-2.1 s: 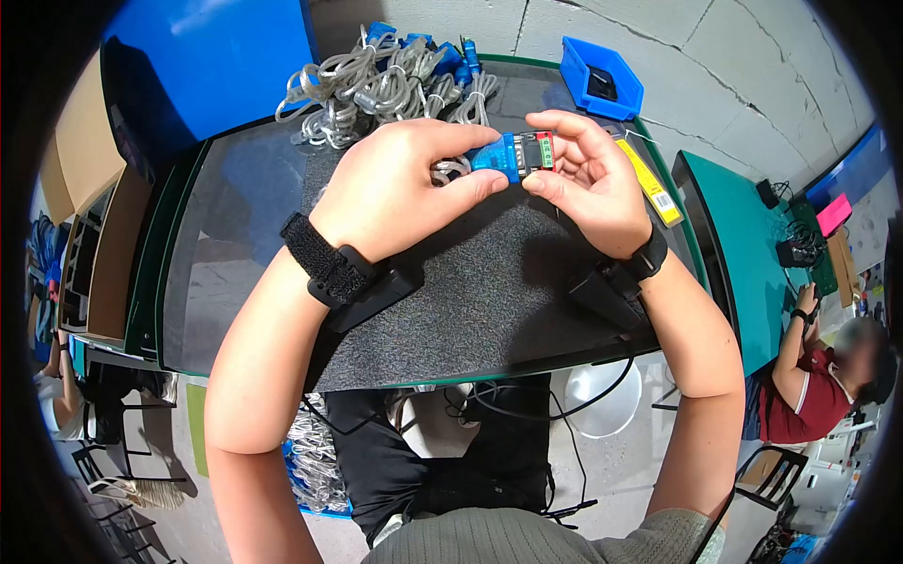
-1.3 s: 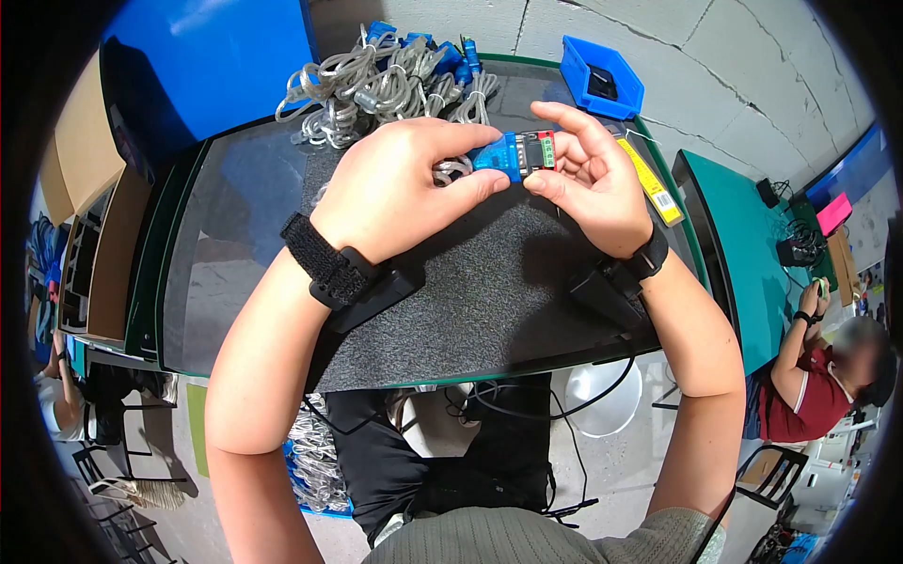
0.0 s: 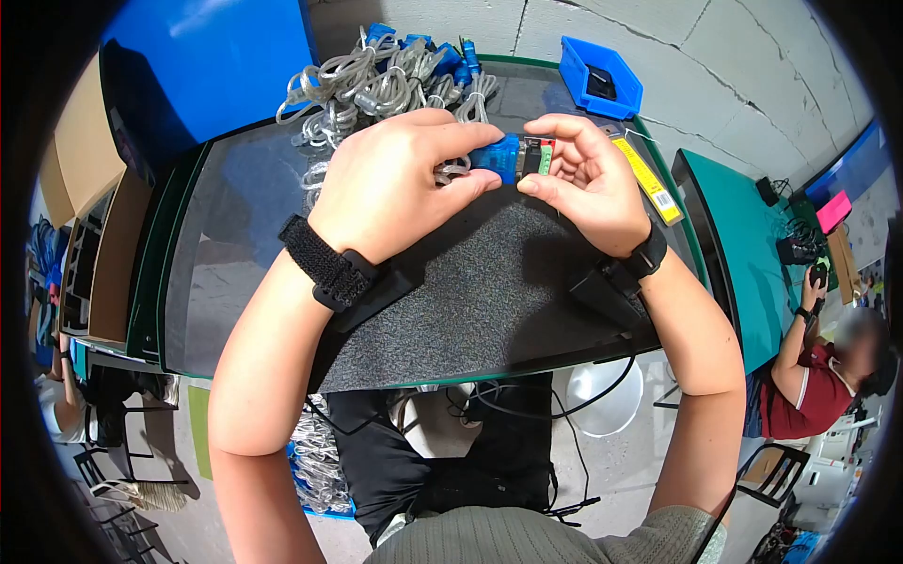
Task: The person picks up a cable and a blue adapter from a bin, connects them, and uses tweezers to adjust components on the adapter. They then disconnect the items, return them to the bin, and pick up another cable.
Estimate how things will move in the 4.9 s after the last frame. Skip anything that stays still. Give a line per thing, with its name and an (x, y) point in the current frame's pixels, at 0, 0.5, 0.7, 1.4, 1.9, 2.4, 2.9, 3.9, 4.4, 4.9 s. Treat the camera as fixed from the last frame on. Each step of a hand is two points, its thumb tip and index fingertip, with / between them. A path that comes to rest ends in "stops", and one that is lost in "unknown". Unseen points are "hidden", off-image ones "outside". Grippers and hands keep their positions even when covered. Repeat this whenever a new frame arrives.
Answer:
left hand: (483, 182)/(488, 135) (484, 179)/(487, 134) (482, 178)/(485, 133) (472, 188)/(491, 153) (473, 186)/(492, 154) (475, 178)/(482, 133) (495, 180)/(482, 135) (490, 196)/(486, 153) stops
right hand: (525, 185)/(531, 117) (525, 183)/(532, 120) (524, 185)/(524, 126) (545, 158)/(536, 152) (542, 152)/(535, 152) (598, 111)/(584, 121) (535, 174)/(533, 109) (527, 190)/(515, 143) (525, 192)/(514, 144) unknown

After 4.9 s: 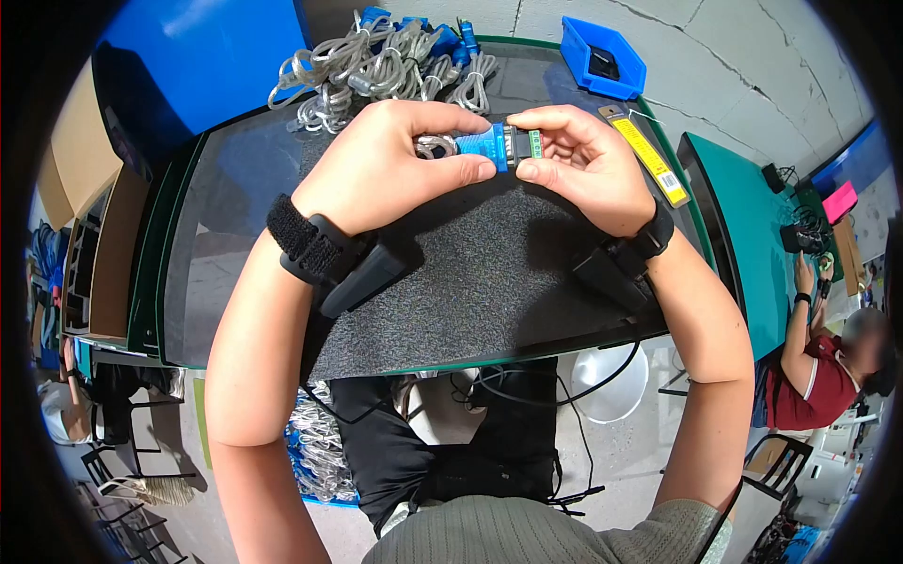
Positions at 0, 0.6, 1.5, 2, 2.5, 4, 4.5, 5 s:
coiled silver cable with blue adapter: (463, 145) (454, 144) (485, 45) outside outside hidden hidden hidden
left hand: (484, 175)/(480, 133) (430, 195)/(432, 133) (434, 48)/(461, 8) outside outside (272, 449)/(273, 447) (328, 426)/(331, 424) (320, 415)/(313, 407)

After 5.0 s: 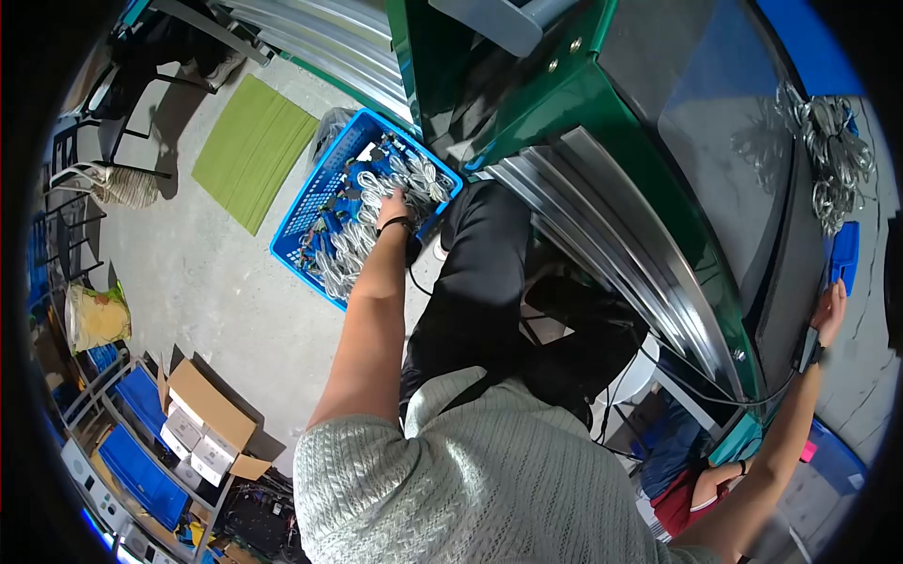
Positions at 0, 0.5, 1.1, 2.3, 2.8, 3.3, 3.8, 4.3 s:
coiled silver cable with blue adapter: (399, 183) (378, 190) (258, 188) (857, 285) (849, 294) (874, 339) (863, 302) (854, 314)
left hand: (402, 205)/(398, 191) (385, 202)/(382, 201) (236, 221)/(232, 189) (854, 245)/(856, 249) (840, 266)/(864, 260) (868, 347)/(872, 331) (871, 287)/(855, 292) (853, 312)/(842, 307)
right hand: (837, 289)/(836, 278) (836, 287)/(836, 275) (839, 288)/(840, 275) (846, 319)/(862, 295) (843, 331)/(861, 311) (871, 364)/(883, 334) (869, 337)/(864, 314) (861, 340)/(868, 314)

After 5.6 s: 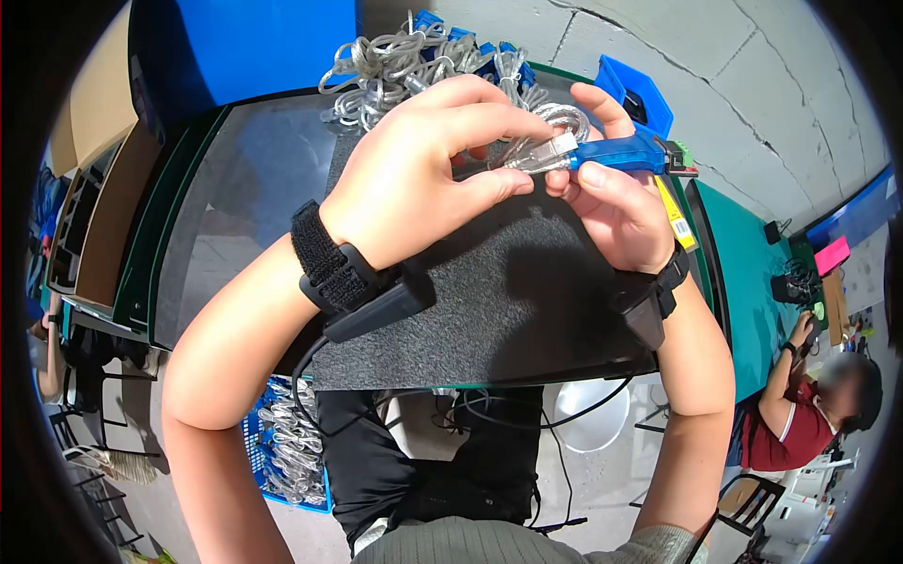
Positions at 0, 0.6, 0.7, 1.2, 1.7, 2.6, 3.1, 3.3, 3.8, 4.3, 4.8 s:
coiled silver cable with blue adapter: (550, 152) (531, 182) (540, 191) (529, 187) (532, 190) (531, 193) (533, 198) (540, 177) (530, 174) (530, 167) (529, 160)
left hand: (518, 188)/(545, 133) (517, 164)/(523, 148) (518, 166)/(528, 155) (514, 167)/(529, 150) (516, 174)/(532, 159) (511, 165)/(533, 156) (527, 190)/(540, 163) (534, 198)/(540, 159) (521, 200)/(523, 164) (518, 186)/(515, 152) (519, 179)/(511, 148)
right hand: (588, 168)/(571, 90) (585, 159)/(553, 117) (594, 156)/(557, 122) (578, 147)/(551, 132) (570, 154)/(546, 129) (572, 141)/(552, 148) (581, 152)/(541, 130) (575, 162)/(538, 122) (549, 179)/(532, 121) (548, 176)/(534, 118) (564, 171)/(535, 120)

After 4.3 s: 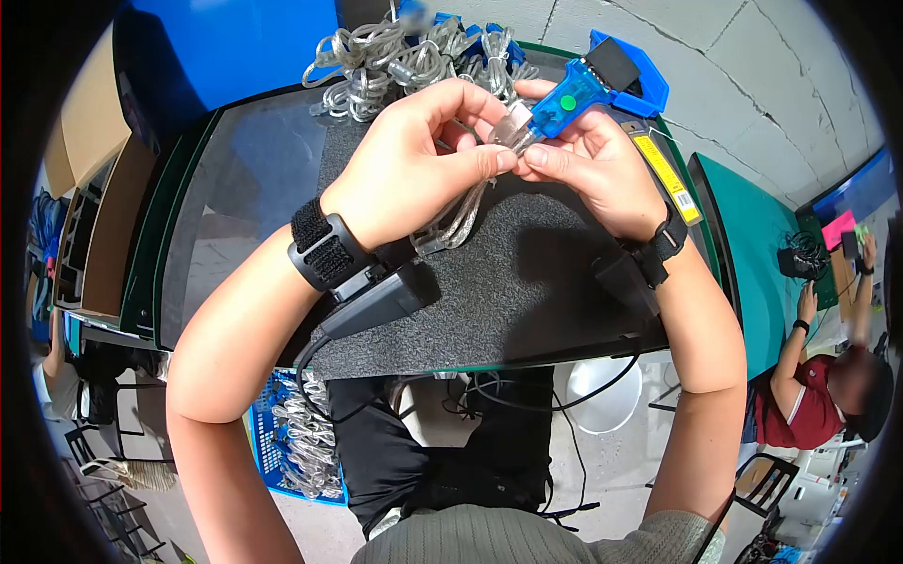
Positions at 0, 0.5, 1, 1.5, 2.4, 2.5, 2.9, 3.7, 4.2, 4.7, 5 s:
coiled silver cable with blue adapter: (516, 141) (514, 134) (517, 140) (512, 140) (515, 152) (514, 151) (513, 148) (511, 152) (497, 157) (507, 147) (510, 147)
left hand: (505, 160)/(499, 127) (505, 153)/(496, 124) (513, 157)/(504, 125) (499, 162)/(488, 129) (498, 178)/(506, 140) (498, 177)/(503, 141) (499, 163)/(497, 136) (494, 152)/(495, 132) (486, 142)/(498, 127) (493, 161)/(503, 131) (502, 170)/(496, 141)
right hand: (535, 149)/(518, 91) (549, 141)/(518, 93) (553, 143)/(523, 91) (538, 151)/(516, 92) (540, 161)/(527, 126) (539, 162)/(524, 122) (535, 156)/(519, 110) (548, 141)/(518, 103) (561, 118)/(515, 98) stops

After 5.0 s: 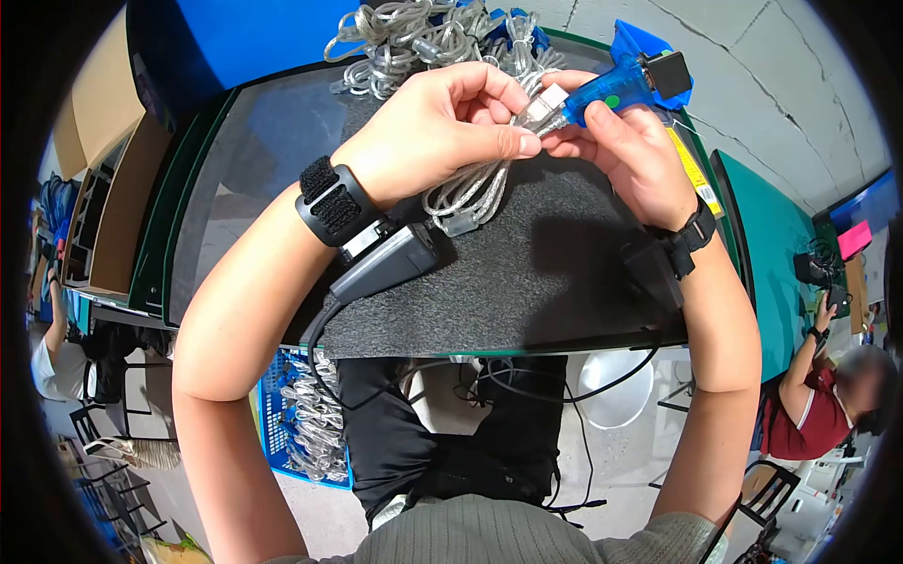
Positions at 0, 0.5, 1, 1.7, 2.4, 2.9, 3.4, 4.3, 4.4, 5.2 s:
coiled silver cable with blue adapter: (539, 125) (538, 121) (525, 118) (520, 155) (516, 182) stops
left hand: (531, 148)/(524, 119) (529, 142)/(522, 115) (513, 103)/(524, 104) (508, 140)/(501, 151) (513, 158)/(513, 172) stops
right hand: (597, 101)/(545, 82) (582, 111)/(550, 73) (599, 89)/(571, 80) (614, 147)/(625, 111) (594, 113)/(585, 95) (591, 117)/(588, 103) (588, 124)/(582, 112) stops

